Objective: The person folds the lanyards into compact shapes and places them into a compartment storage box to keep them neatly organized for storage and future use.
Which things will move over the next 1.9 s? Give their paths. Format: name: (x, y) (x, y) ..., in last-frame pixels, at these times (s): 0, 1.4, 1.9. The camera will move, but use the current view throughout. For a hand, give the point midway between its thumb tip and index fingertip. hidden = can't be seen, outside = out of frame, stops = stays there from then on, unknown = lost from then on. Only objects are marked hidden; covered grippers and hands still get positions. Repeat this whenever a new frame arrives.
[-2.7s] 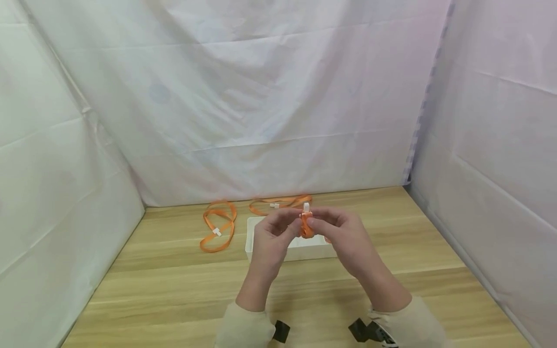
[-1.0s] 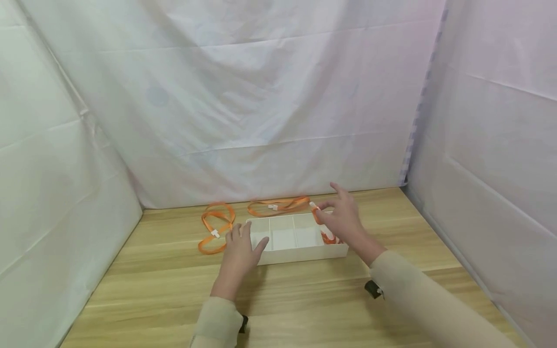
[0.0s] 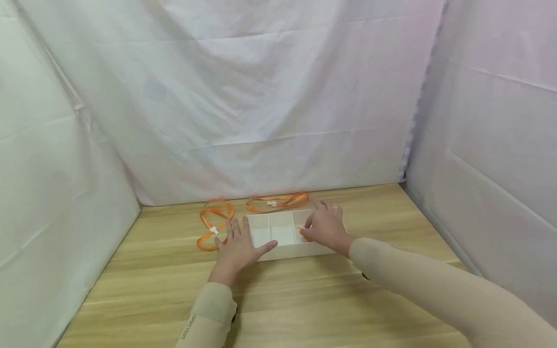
left hand: (259, 229) (254, 222) (234, 214)
right hand: (304, 234) (308, 227) (292, 207)

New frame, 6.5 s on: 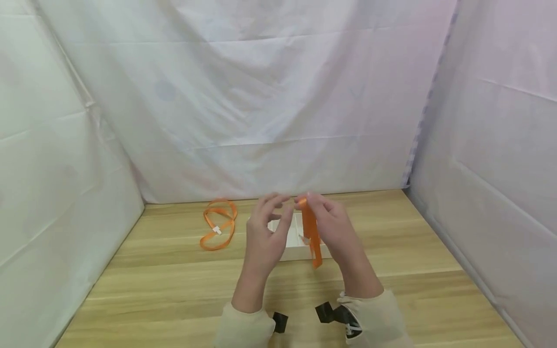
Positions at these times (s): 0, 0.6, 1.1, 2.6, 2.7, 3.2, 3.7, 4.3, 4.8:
orange lanyard with white clip: (310, 228) (312, 230) (308, 223) (293, 235) (292, 234) (309, 223) (301, 228) (304, 226) (305, 212)
left hand: (295, 205) (305, 205) (314, 207) (299, 209) (299, 208) (307, 212) (299, 205) (316, 217) (315, 228)
right hand: (302, 200) (301, 204) (300, 200) (298, 220) (298, 221) (300, 201) (297, 202) (296, 198) (300, 186)

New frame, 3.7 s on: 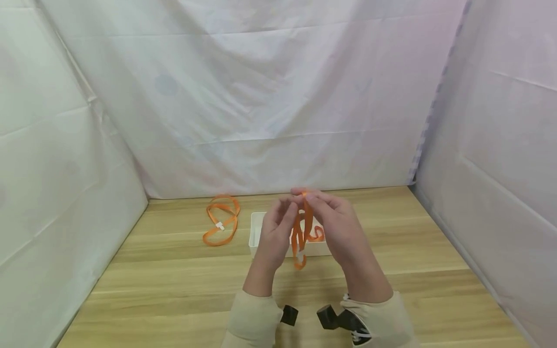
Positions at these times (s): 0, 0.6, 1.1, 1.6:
orange lanyard with white clip: (304, 226) (307, 224) (308, 210) (317, 213)
left hand: (302, 203) (320, 216) (319, 226) (327, 236)
right hand: (300, 200) (299, 195) (303, 184) (320, 164)

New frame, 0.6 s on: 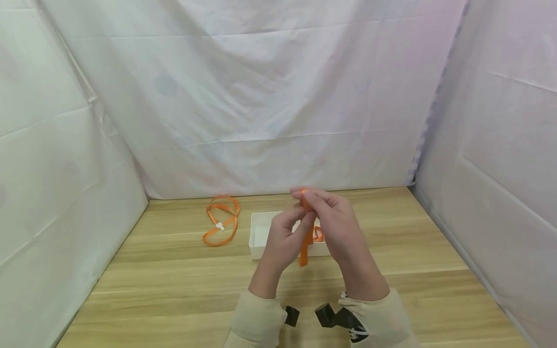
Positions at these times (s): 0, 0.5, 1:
orange lanyard with white clip: (307, 224) (308, 210) (317, 214)
left hand: (320, 216) (319, 227) (326, 236)
right hand: (299, 196) (303, 184) (320, 165)

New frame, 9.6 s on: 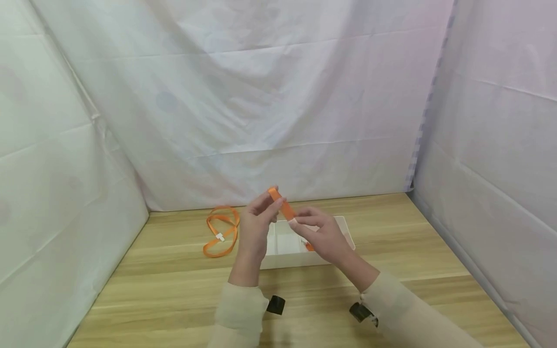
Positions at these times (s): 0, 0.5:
right hand: (290, 224) (289, 237)

